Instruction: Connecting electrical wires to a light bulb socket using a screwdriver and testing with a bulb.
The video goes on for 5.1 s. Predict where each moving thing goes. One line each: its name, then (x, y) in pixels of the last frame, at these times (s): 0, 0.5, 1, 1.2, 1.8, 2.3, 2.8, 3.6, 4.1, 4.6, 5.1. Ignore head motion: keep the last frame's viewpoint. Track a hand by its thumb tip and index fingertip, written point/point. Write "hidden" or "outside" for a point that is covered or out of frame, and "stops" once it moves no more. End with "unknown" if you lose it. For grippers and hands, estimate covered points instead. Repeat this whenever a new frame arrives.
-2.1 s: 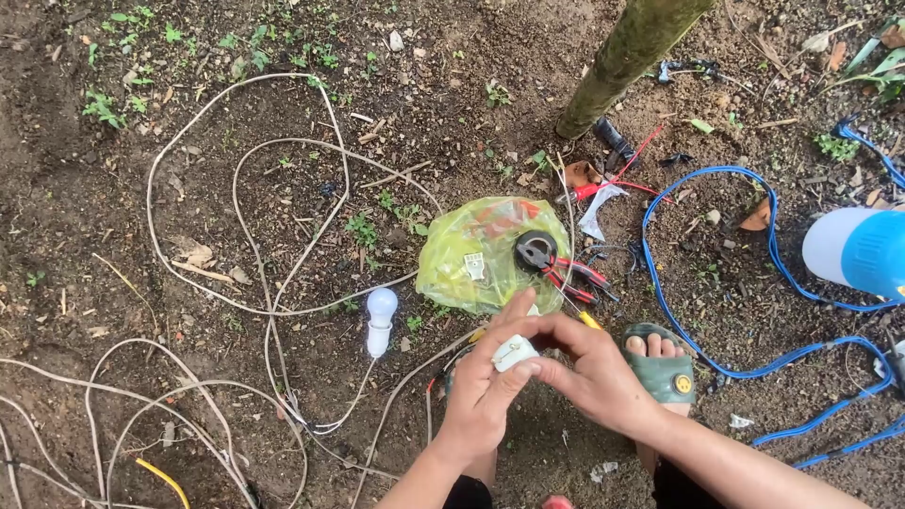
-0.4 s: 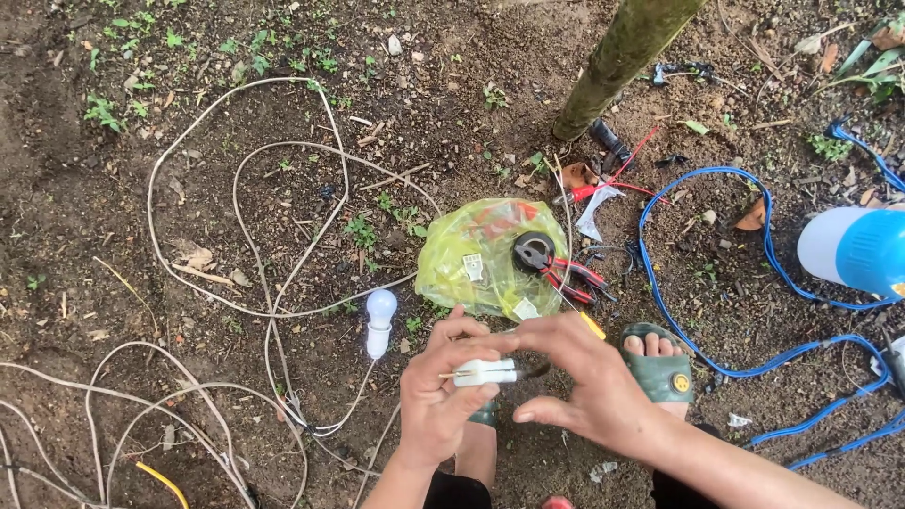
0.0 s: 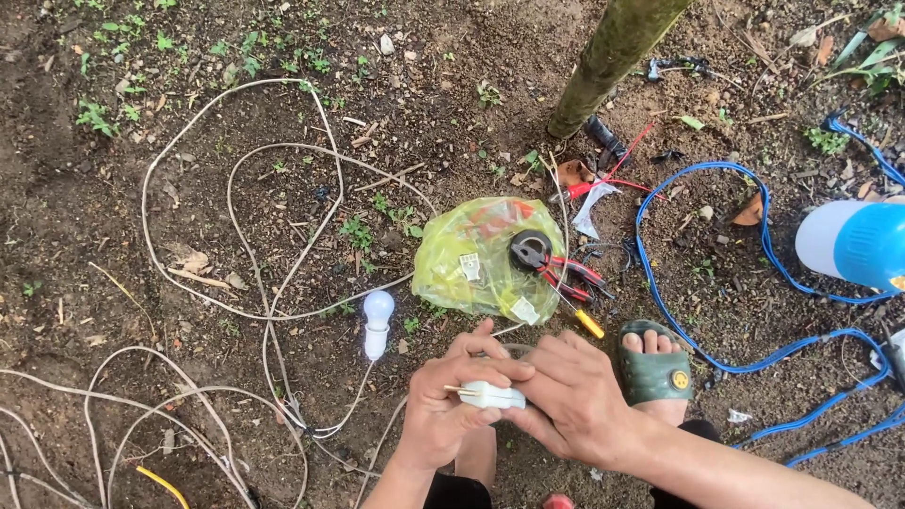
white two-pin plug with grey cord: (491, 396) (489, 355) (495, 355) (498, 360) (417, 332) (471, 344) (489, 356) (498, 342) (510, 340) (519, 340) (529, 340)
left hand: (503, 419)/(506, 388) (490, 357)/(497, 342) (500, 355)/(503, 334) (510, 371)/(512, 339) (417, 341)/(421, 314) (476, 350)/(474, 325) (492, 362)/(494, 341) (505, 366)/(500, 326) (518, 366)/(515, 325) (521, 362)/(520, 319) (532, 363)/(531, 321)
right hand: (498, 401)/(507, 385) (498, 391)/(503, 370) (502, 379)/(512, 379) (507, 384)/(505, 383) (560, 289)/(554, 278) (551, 282)/(535, 276) (544, 276)/(522, 259) (511, 356)/(510, 347) (523, 354)/(523, 346) (533, 358)/(529, 347) (540, 355)/(540, 310)

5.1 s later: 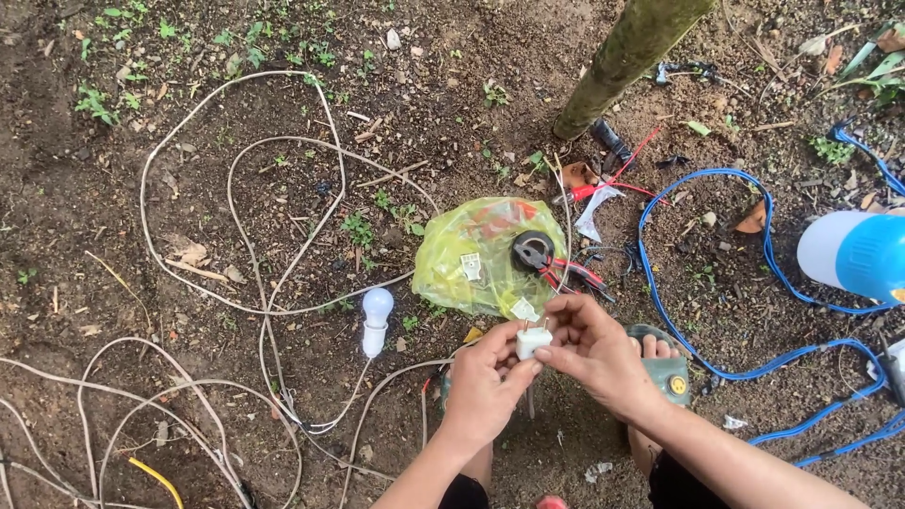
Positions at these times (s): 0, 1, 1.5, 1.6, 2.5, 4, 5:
white two-pin plug with grey cord: (533, 342) (458, 336) stops
left hand: (535, 366)/(535, 323) (454, 337)/(466, 320) (444, 338)/(457, 321) (447, 342)/(459, 323) (453, 342)/(464, 328) (442, 342)/(454, 328) (450, 339)/(463, 323)
right hand: (543, 357)/(544, 311) (540, 274)/(542, 237) (559, 268)/(558, 241) (551, 274)/(553, 235) (532, 269)/(533, 219) (484, 348)/(450, 309) (555, 323)/(560, 315)

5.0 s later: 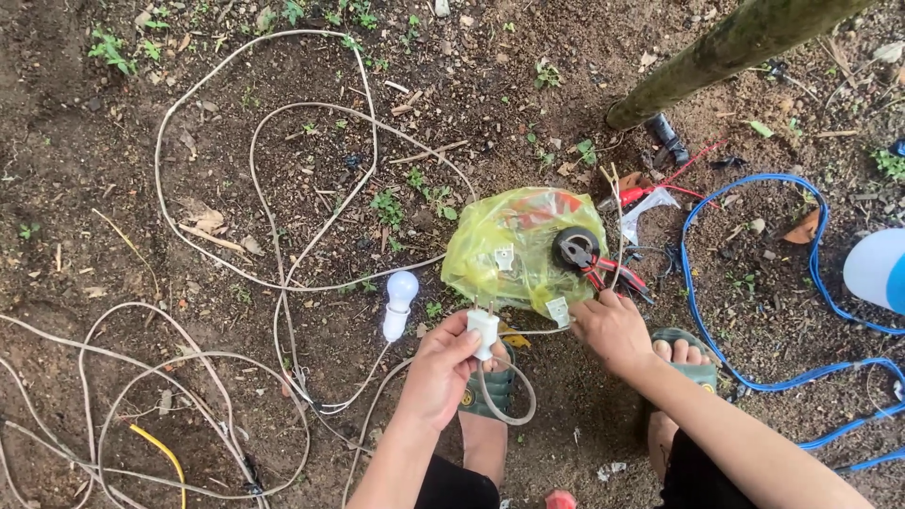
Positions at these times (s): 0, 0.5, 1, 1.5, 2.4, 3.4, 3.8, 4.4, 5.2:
black electrical tape roll: (574, 249) (574, 249) (574, 249) (574, 249) (629, 216) (647, 215) stops
red-handled pliers: (602, 270) (602, 270) (609, 260) (615, 250) (632, 264) stops
right hand: (576, 319)/(581, 312) (579, 334)/(588, 329) (569, 280)/(573, 222) (603, 270)/(617, 219) (630, 241)/(635, 229) (570, 234)/(569, 226) (540, 255)/(534, 259) (591, 238)/(588, 233) (563, 262)/(532, 249)

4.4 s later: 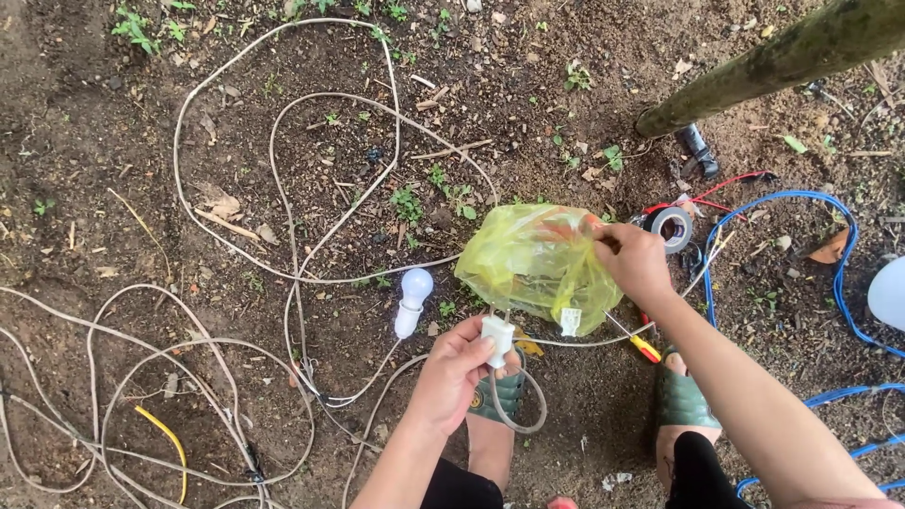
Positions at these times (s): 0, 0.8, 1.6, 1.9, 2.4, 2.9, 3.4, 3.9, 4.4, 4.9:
white two-pin plug with grey cord: (496, 339) (500, 341) (500, 339) (530, 334) (499, 284) (514, 319) (514, 325) (537, 335) (515, 334) (521, 326)
yellow plastic bag: (539, 264) (534, 265) (537, 262) (542, 260) (566, 245) (566, 256) (563, 252) (558, 253) (563, 253) (548, 260)
left hand: (495, 340)/(507, 326) (499, 343)/(509, 328) (498, 340)/(510, 328) (528, 331)/(543, 317) (495, 278)/(485, 238) (514, 316)/(485, 256) (511, 321)/(486, 261) (536, 332)/(522, 280) (514, 331)/(498, 276) (520, 316)/(497, 272)
right hand: (605, 245)/(601, 239) (575, 268)/(544, 253) (569, 304)/(579, 297) (536, 275)/(537, 261) (609, 276)/(589, 260) (617, 249)/(587, 219) (590, 254)/(581, 250) (589, 298)/(587, 309) (566, 302)/(547, 292) (565, 255)/(555, 252)

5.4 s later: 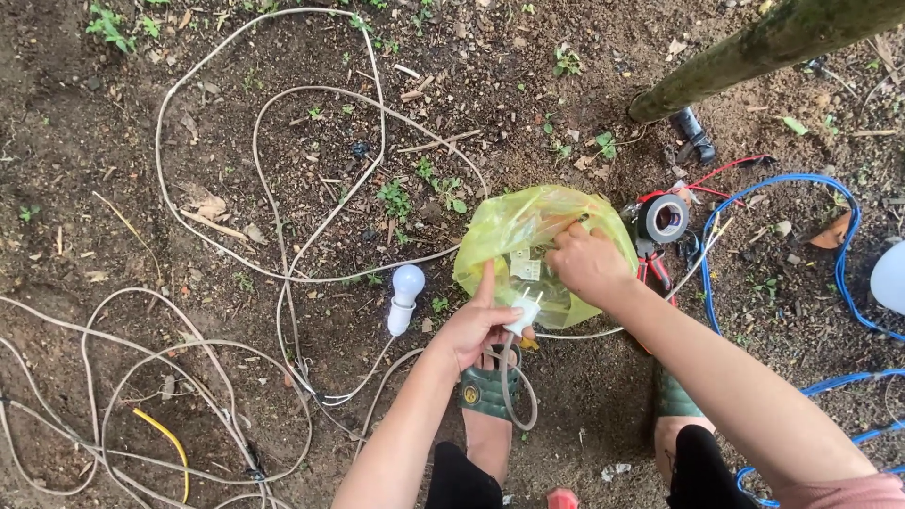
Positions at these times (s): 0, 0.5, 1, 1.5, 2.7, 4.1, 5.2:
white two-pin plug with grey cord: (522, 314) (526, 315) (555, 323) (513, 302) (509, 333) (522, 401) (525, 418)
yellow plastic bag: (543, 254) (548, 256) (543, 244) (542, 241) (550, 247) (620, 308) (620, 308)
left hand: (519, 312)/(488, 261) (527, 315)/(497, 260) (554, 320)/(534, 251) (513, 297)/(477, 256) (512, 334)/(486, 277) (526, 422)/(525, 390) (530, 422)/(529, 409)
right hand: (563, 260)/(562, 262) (570, 249)/(569, 244) (553, 226)/(564, 213) (550, 224)/(539, 216) (527, 256)/(534, 261) (537, 399)/(533, 397) (551, 427)/(530, 419)

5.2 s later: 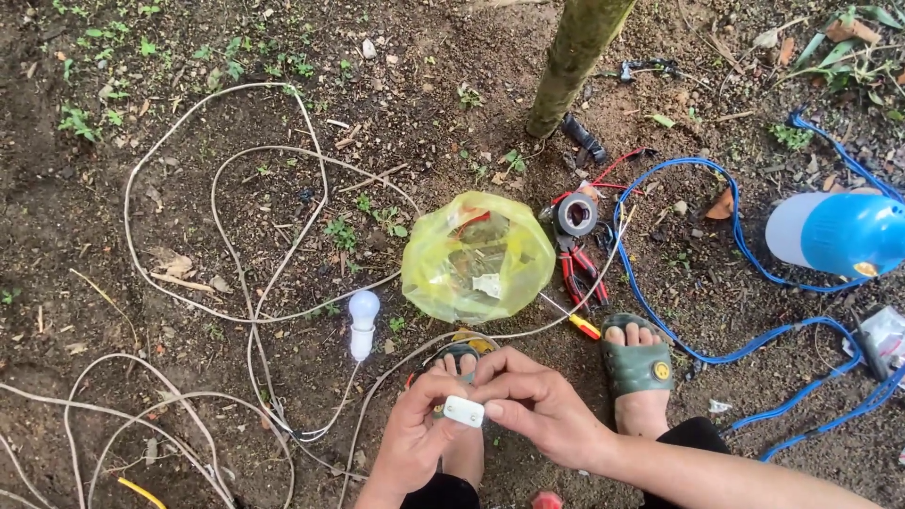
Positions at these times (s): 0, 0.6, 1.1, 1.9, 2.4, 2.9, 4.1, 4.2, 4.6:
white two-pin plug with grey cord: (464, 411) (469, 426) (492, 481) (497, 465) (499, 456) (516, 443) (459, 366) (463, 373) (468, 380)
left hand: (471, 416)/(469, 404) (474, 427)/(474, 408) (508, 459)/(503, 450) (499, 426)/(496, 421) (497, 428)/(500, 416) (523, 420)/(509, 420) (458, 378)/(466, 351) (464, 387)/(472, 364) (473, 392)/(486, 372)
right hand: (486, 412)/(467, 410) (481, 444)/(476, 418) (524, 484)/(515, 482) (514, 471)/(508, 459) (513, 469)/(505, 460) (528, 444)/(529, 429) (476, 404)/(487, 360) (471, 397)/(489, 370) (478, 386)/(486, 371)

